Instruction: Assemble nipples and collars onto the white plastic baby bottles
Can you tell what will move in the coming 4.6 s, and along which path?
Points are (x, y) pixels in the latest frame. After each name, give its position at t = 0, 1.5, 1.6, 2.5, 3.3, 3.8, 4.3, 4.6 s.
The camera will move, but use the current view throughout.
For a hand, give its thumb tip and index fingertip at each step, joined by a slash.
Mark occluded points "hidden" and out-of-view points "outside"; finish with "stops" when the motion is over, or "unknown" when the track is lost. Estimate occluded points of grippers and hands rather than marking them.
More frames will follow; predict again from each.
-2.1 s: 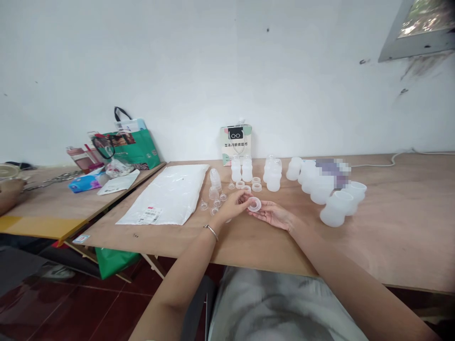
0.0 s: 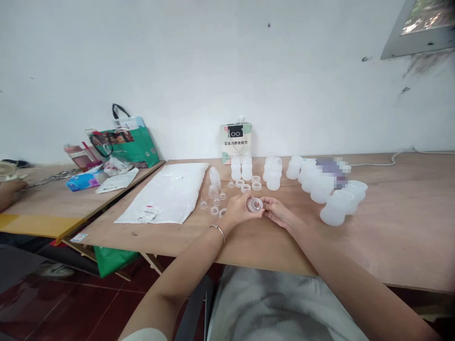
white plastic baby bottle: (336, 208) hidden hidden (268, 202) (271, 203) (272, 204) (272, 203) (272, 210)
translucent screw collar: (255, 205) (251, 200) (252, 200) (254, 195) (257, 194) (257, 194) (258, 195) (258, 199)
clear silicone nipple: (255, 205) (251, 198) (251, 198) (249, 193) (252, 191) (252, 191) (253, 192) (253, 195)
left hand: (263, 211)/(253, 202) (259, 205)/(252, 198) (260, 204)/(253, 198) (255, 194)/(255, 193) (254, 194)/(254, 184) (255, 193)/(255, 188) (256, 195)/(254, 193) (257, 197)/(258, 196)

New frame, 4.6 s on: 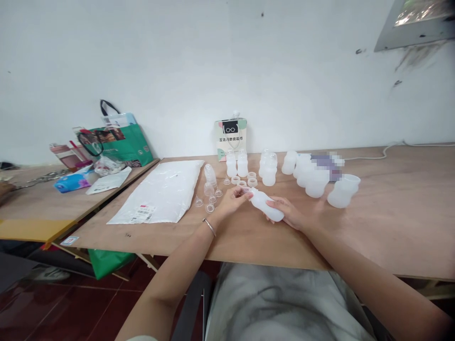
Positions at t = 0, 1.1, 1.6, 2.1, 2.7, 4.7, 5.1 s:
white plastic baby bottle: (268, 207) (274, 191) (272, 194) (269, 196) (264, 201) (275, 180) (274, 180)
translucent screw collar: (254, 195) (267, 178) (265, 181) (260, 182) (253, 187) (277, 167) (277, 167)
clear silicone nipple: (249, 191) (265, 172) (262, 175) (257, 175) (248, 182) (279, 162) (278, 162)
clear bottle cap: (208, 169) (209, 168) (190, 168) (203, 159) (246, 181) (279, 163) (278, 163)
left hand: (253, 194)/(253, 192) (217, 171)/(222, 172) (196, 165)/(198, 165) (213, 158)/(209, 156) (251, 185)/(251, 173) (236, 177)/(236, 167) (206, 168)/(214, 166)
right hand: (266, 202)/(262, 206) (274, 191)/(267, 186) (272, 194)/(266, 188) (269, 197)/(264, 189) (264, 206)/(260, 194) (276, 183)/(289, 175) (247, 190)/(243, 180)

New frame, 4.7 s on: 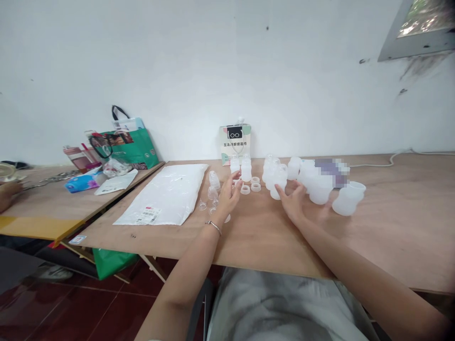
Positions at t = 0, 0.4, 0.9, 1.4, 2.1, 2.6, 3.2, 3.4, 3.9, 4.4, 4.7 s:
translucent screw collar: (245, 189) (245, 189) (249, 200) (256, 203) (253, 203) (256, 200) (256, 200) (257, 199) (255, 201) stops
clear silicone nipple: (222, 197) (222, 197) hidden hidden (252, 195) (256, 199) stops
left hand: (240, 182)/(240, 171) (210, 172)/(219, 170) (228, 193)/(231, 190) (224, 197)/(231, 188) (253, 197)/(255, 194) (255, 205)/(257, 198) (258, 208)/(259, 198) (258, 208)/(259, 198) (258, 210)/(259, 193) (258, 208)/(257, 195) (257, 206)/(253, 194)
right hand: (279, 188)/(293, 180) (250, 195)/(246, 184) (250, 205)/(247, 201) (259, 200)/(259, 198) (259, 202)/(255, 198) (261, 197)/(257, 195) (257, 202)/(255, 197) stops

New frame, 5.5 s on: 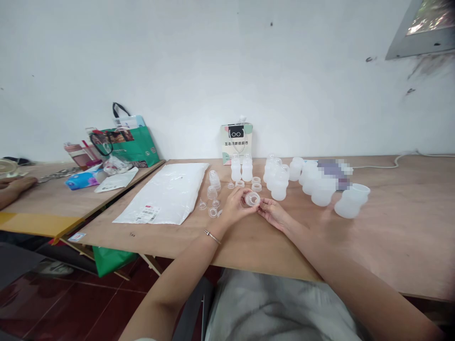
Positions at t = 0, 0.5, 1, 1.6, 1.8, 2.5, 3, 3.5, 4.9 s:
white plastic baby bottle: (351, 201) (351, 201) (351, 201) (351, 201) (351, 201) (351, 201) (351, 201) (350, 199) (261, 205)
clear silicone nipple: (252, 199) (247, 200) (250, 202) (252, 199) (253, 199) (254, 198) (251, 197) (251, 195) (245, 186)
left hand: (257, 205)/(253, 194) (254, 207)/(251, 196) (254, 209)/(255, 199) (253, 207)/(254, 197) (254, 207)/(255, 196) (255, 207)/(255, 197) (255, 205)/(255, 193) (255, 203)/(254, 193) (246, 192)/(252, 182)
right hand: (256, 203)/(257, 202) (259, 198)/(259, 199) (259, 199)/(258, 196) (253, 203)/(253, 199) (253, 203)/(255, 199) (253, 203)/(256, 199) (334, 188)/(365, 183) (336, 196)/(365, 196) (259, 207)/(257, 199)

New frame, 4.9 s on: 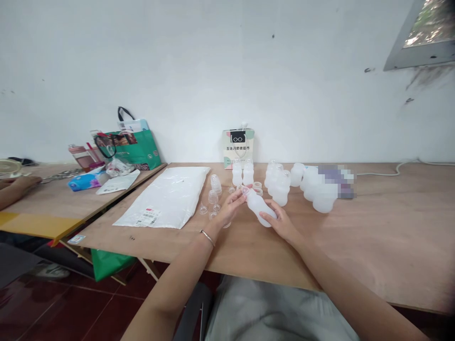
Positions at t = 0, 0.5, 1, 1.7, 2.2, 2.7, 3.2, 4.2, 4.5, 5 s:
white plastic baby bottle: (262, 210) (263, 208) (263, 212) (263, 213) (262, 209) (261, 210) (258, 209) (260, 213) (260, 209) (275, 206)
translucent screw collar: (251, 196) (252, 193) (253, 197) (254, 198) (254, 193) (253, 196) (248, 197) (252, 198) (257, 195) (275, 193)
clear silicone nipple: (247, 190) (249, 188) (249, 193) (249, 194) (252, 187) (251, 190) (244, 191) (248, 192) (257, 189) (276, 187)
clear bottle cap: (213, 197) (213, 197) (213, 197) (213, 197) (213, 196) (214, 194) (237, 187) (248, 192) (257, 190) (276, 188)
left hand: (248, 197)/(253, 186) (246, 194)/(245, 185) (248, 196)/(249, 195) (251, 198)/(256, 197) (233, 187)/(230, 179) (217, 191)/(213, 185) (241, 189)/(238, 183) (250, 196)/(247, 185) (262, 211)/(257, 184) (256, 205)/(253, 186)
right hand: (261, 212)/(259, 204) (263, 211)/(263, 202) (262, 211)/(262, 205) (261, 214)/(258, 215) (260, 213)/(256, 204) stops

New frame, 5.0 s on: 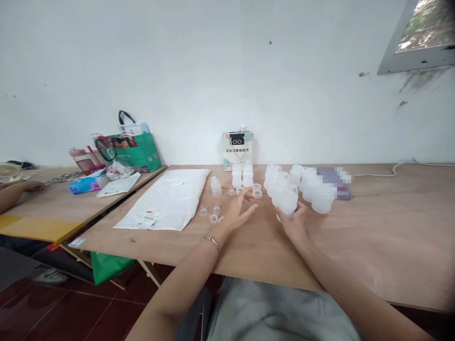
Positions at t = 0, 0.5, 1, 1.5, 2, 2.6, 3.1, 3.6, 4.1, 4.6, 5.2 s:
white plastic baby bottle: (274, 208) (288, 205) stops
translucent screw collar: (274, 194) (292, 192) stops
clear silicone nipple: (275, 188) (293, 186) stops
clear bottle cap: (275, 189) (293, 187) stops
translucent screw collar: (257, 194) (257, 194) (256, 194) (251, 201) (249, 219) (252, 206) (252, 201) (252, 201) (253, 202) stops
clear silicone nipple: (232, 192) (232, 192) (232, 192) (232, 192) (235, 191) (240, 190) (251, 198) (251, 199) (252, 202) stops
left hand: (256, 206)/(253, 188) (240, 195)/(239, 185) (225, 186)/(226, 182) (233, 195)/(236, 187) (241, 193)/(238, 188) (243, 191)/(244, 191) (256, 203)/(253, 201) (256, 210)/(254, 203) (258, 212)/(257, 192) (260, 211)/(256, 201) (259, 213)/(252, 205)

